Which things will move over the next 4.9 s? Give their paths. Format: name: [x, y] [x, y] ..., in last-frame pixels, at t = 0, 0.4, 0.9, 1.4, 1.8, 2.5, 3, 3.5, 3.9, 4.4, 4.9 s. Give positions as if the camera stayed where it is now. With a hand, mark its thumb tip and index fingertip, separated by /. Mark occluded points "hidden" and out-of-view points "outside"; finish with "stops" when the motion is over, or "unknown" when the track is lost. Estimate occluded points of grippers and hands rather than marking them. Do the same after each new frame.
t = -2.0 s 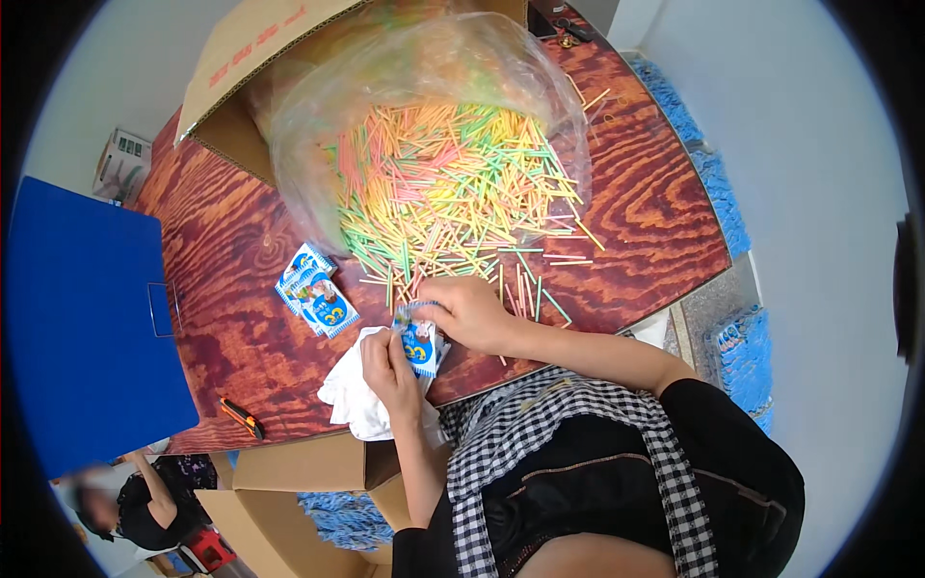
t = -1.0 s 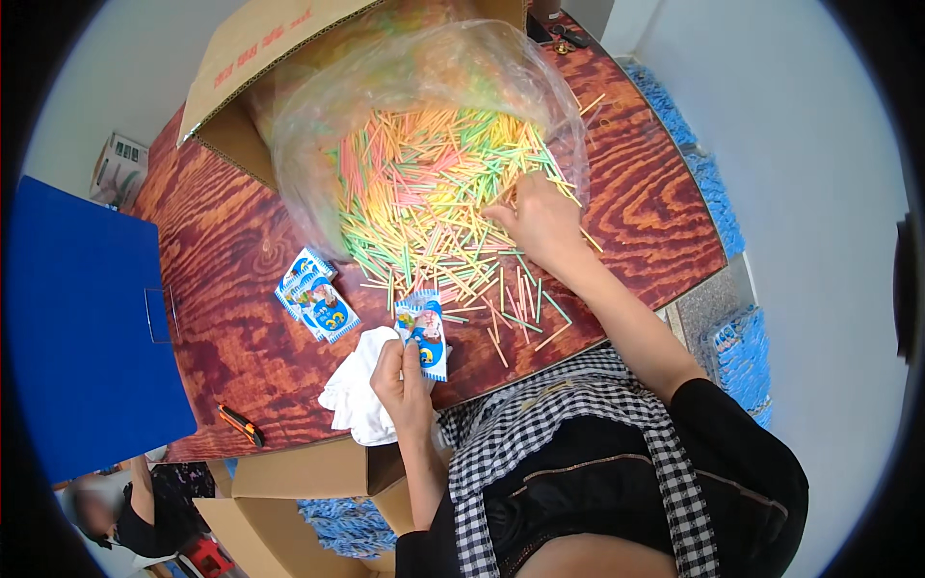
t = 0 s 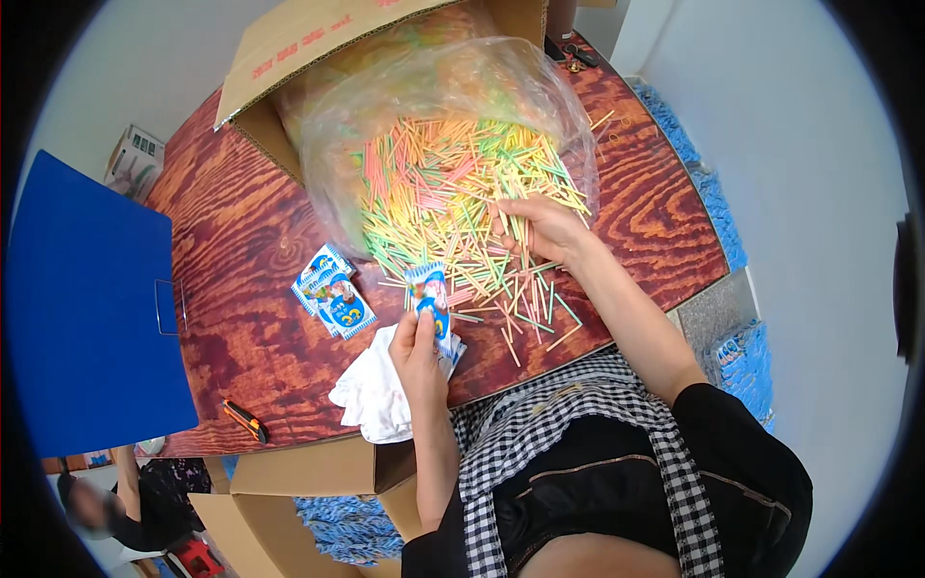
blue and white candy packet: [429, 302] [443, 207] [442, 211] [415, 222] [429, 214] [409, 250] [404, 292] [420, 316] [412, 323] [417, 323] [425, 343]
bunch of colorful candy sticks: [515, 231] [494, 261] [473, 269] [468, 255] [476, 271] [455, 263] [494, 277] [503, 285] [506, 290] stops
left hand: [423, 315]/[432, 310] [443, 227]/[450, 210] [432, 220]/[439, 207] [412, 225]/[422, 207] [417, 223]/[427, 213] [424, 249]/[432, 230] [397, 300]/[403, 290] [416, 328]/[424, 327] [405, 333]/[414, 323] [411, 336]/[421, 329] [410, 347]/[417, 336]
right hand: [498, 203]/[490, 218] [473, 243]/[470, 256] [453, 246]/[446, 239] [449, 242]/[447, 249] [446, 259]/[443, 266] [439, 269]/[431, 259] [474, 288]/[460, 291] [485, 299]/[469, 298] [487, 303]/[471, 302] stops

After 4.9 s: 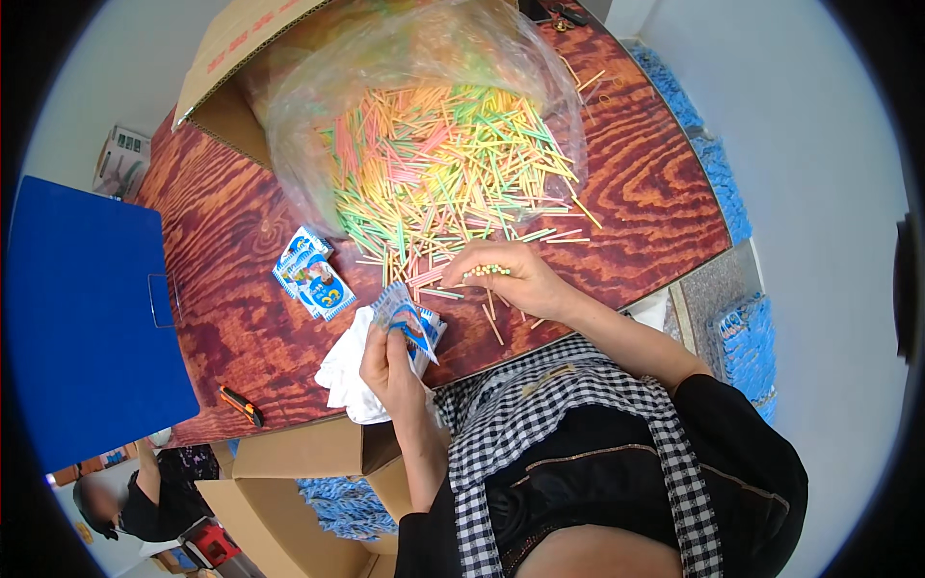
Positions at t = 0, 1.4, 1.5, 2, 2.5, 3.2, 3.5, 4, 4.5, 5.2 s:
blue and white candy packet: [405, 321] [469, 309] [473, 309] [465, 290] [430, 308] [323, 297] stops
blue and white candy packet: hidden hidden hidden hidden hidden [418, 333] [407, 321] [437, 299] [450, 329] [403, 335]
bunch of colorful candy sticks: [487, 272] [472, 247] [480, 250] [467, 271] hidden hidden hidden hidden hidden hidden
left hand: [390, 326]/[397, 313] [455, 311]/[463, 306] [456, 312]/[464, 307] [446, 305]/[441, 292] [428, 314]/[417, 293] [292, 286]/[282, 284] [382, 331]/[355, 317] [396, 338]/[372, 320] [436, 332]/[430, 324] [392, 345]/[395, 341]
right hand: [467, 283]/[453, 283] [459, 227]/[445, 238] [465, 234]/[450, 242] [448, 246]/[416, 244] [460, 303]/[460, 297] [431, 315]/[435, 295] [411, 316]/[421, 305] [445, 271]/[441, 270] [450, 302]/[457, 301] [509, 303]/[491, 275]

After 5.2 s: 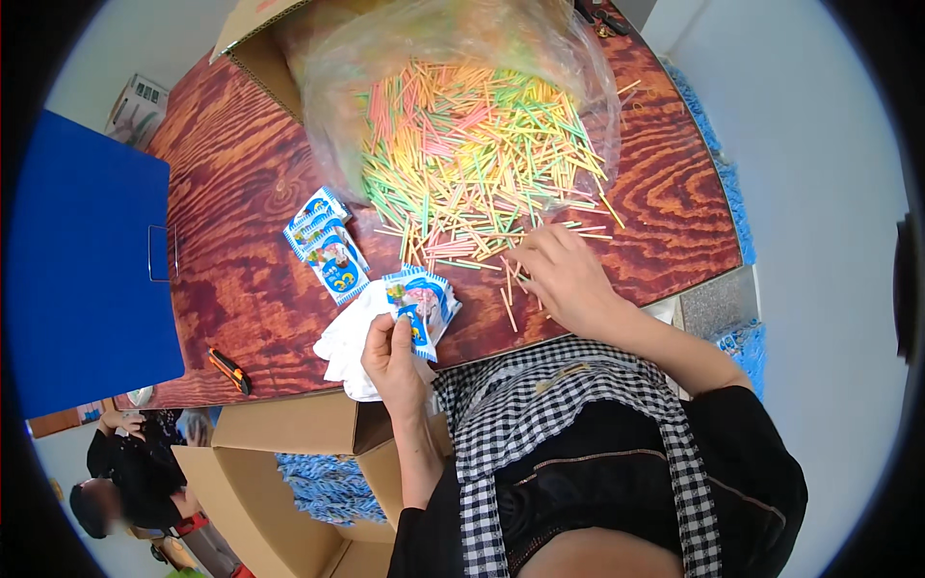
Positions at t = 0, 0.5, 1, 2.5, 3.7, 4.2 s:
blue and white candy packet: [416, 311] [413, 315] [402, 314] [487, 209] [536, 282] [425, 242]
bunch of colorful candy sticks: hidden hidden [453, 184] [503, 276] [498, 250] [507, 243]
left hand: [403, 320]/[406, 316] [405, 322]/[400, 317] [394, 323]/[387, 316] [461, 202]/[477, 197] [485, 277]/[485, 263] [414, 246]/[428, 230]
right hand: [529, 290]/[515, 259] [471, 255]/[460, 201] [457, 224]/[451, 205] [476, 271]/[478, 275] [476, 261]/[468, 247] [483, 254]/[479, 254]

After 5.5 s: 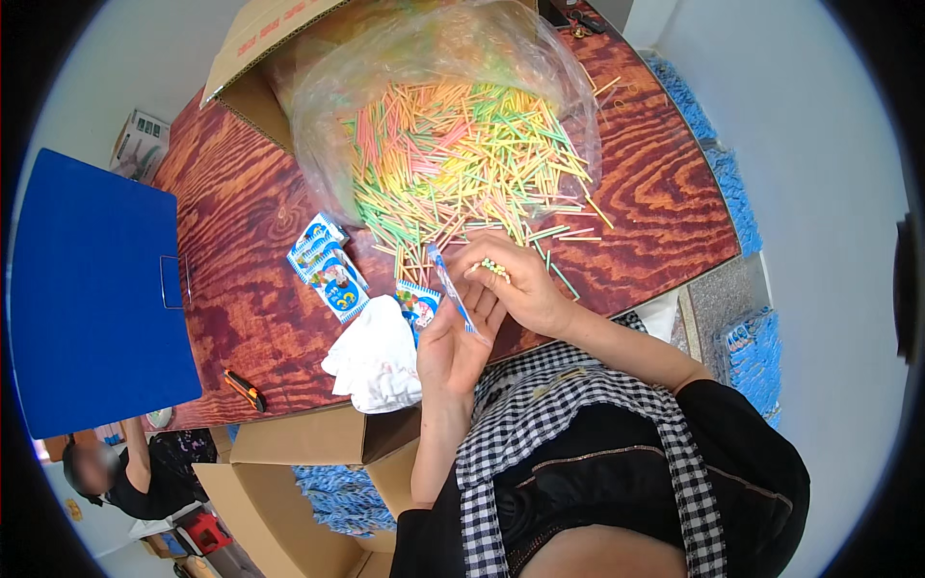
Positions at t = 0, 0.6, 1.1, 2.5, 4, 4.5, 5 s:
blue and white candy packet: [451, 289] [405, 331] [432, 309] [439, 317] [465, 304] [436, 321] [338, 278]
bunch of colorful candy sticks: [490, 269] [494, 272] [499, 279] [524, 243] [468, 290] hidden hidden
left hand: [443, 296]/[467, 272] [388, 320]/[398, 320] [404, 321]/[409, 320] [433, 322]/[439, 326] [441, 316]/[446, 303] [429, 332]/[425, 317] [316, 273]/[306, 275]
right hand: [472, 275]/[466, 271] [472, 282]/[459, 282] [474, 289]/[464, 289] [503, 239]/[489, 249] [462, 293]/[440, 261] [465, 320]/[461, 309] [422, 299]/[430, 281]

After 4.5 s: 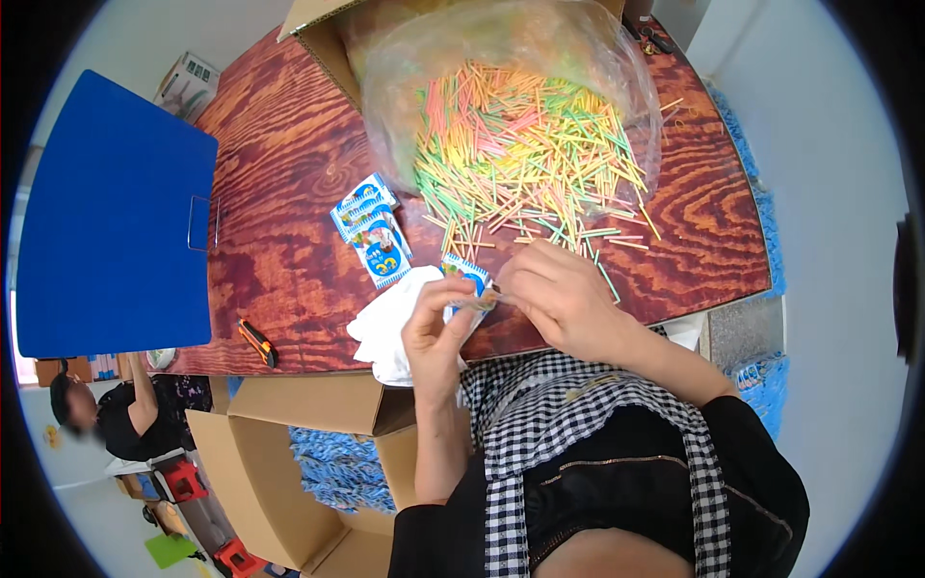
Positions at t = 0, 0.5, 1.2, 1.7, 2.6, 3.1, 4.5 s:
blue and white candy packet: [481, 299] [376, 244] stops
blue and white candy packet: hidden [462, 297] [497, 263] [469, 304] [471, 315] [439, 309] [420, 308]
blue and white candy packet: hidden hidden hidden hidden [497, 323] [492, 291] [454, 296]
left hand: [472, 310]/[470, 293] [356, 236]/[344, 236] [451, 286]/[443, 267] [444, 288]/[446, 291] [437, 312]/[449, 317] [399, 315]/[417, 318] [411, 311]/[414, 309]
right hand: [513, 302]/[512, 290] [463, 278]/[474, 261] [518, 232]/[521, 242] [488, 291]/[495, 288] [484, 301]/[485, 298] [489, 266]/[488, 273] [455, 274]/[453, 252]

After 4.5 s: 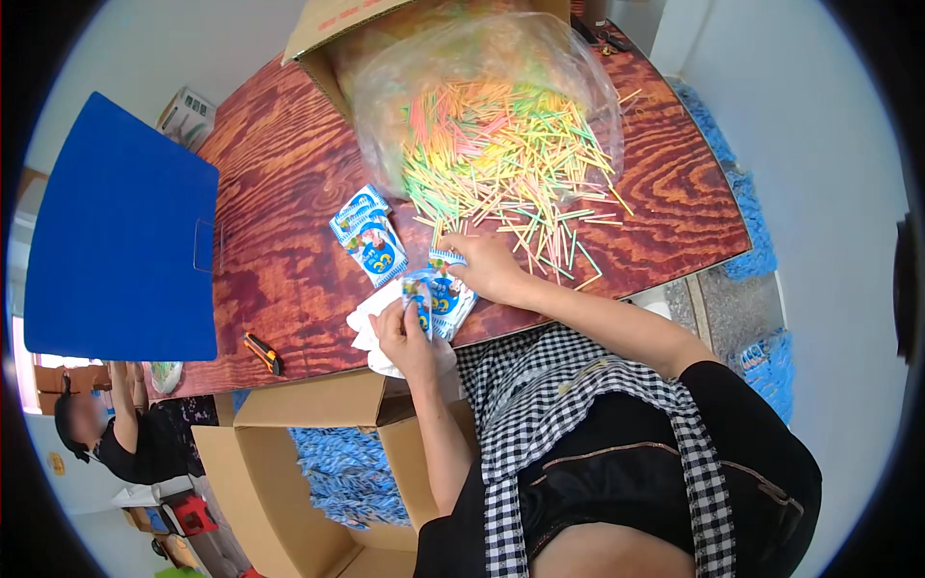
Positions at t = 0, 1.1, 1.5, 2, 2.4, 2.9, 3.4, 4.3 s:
blue and white candy packet: [419, 303] [538, 286] [477, 278] [457, 265] [452, 259] [454, 209] [468, 147] [451, 194]
blue and white candy packet: [449, 285] [459, 258] stops
bunch of colorful candy sticks: hidden hidden hidden [420, 129] [445, 106] [517, 159] [521, 194] [505, 219]
left hand: [411, 306]/[413, 304] [521, 290]/[519, 298] [465, 289]/[471, 298] [450, 275]/[459, 277] [444, 269]/[453, 275] [450, 226]/[460, 225] [464, 168]/[476, 165] [462, 207]/[470, 191]
right hand: [449, 267]/[446, 247] [546, 251]/[550, 262] [471, 156]/[480, 159] [430, 129]/[418, 124] [462, 101]/[456, 96] [512, 158]/[496, 157] [516, 179]/[502, 185] [482, 227]/[474, 224]

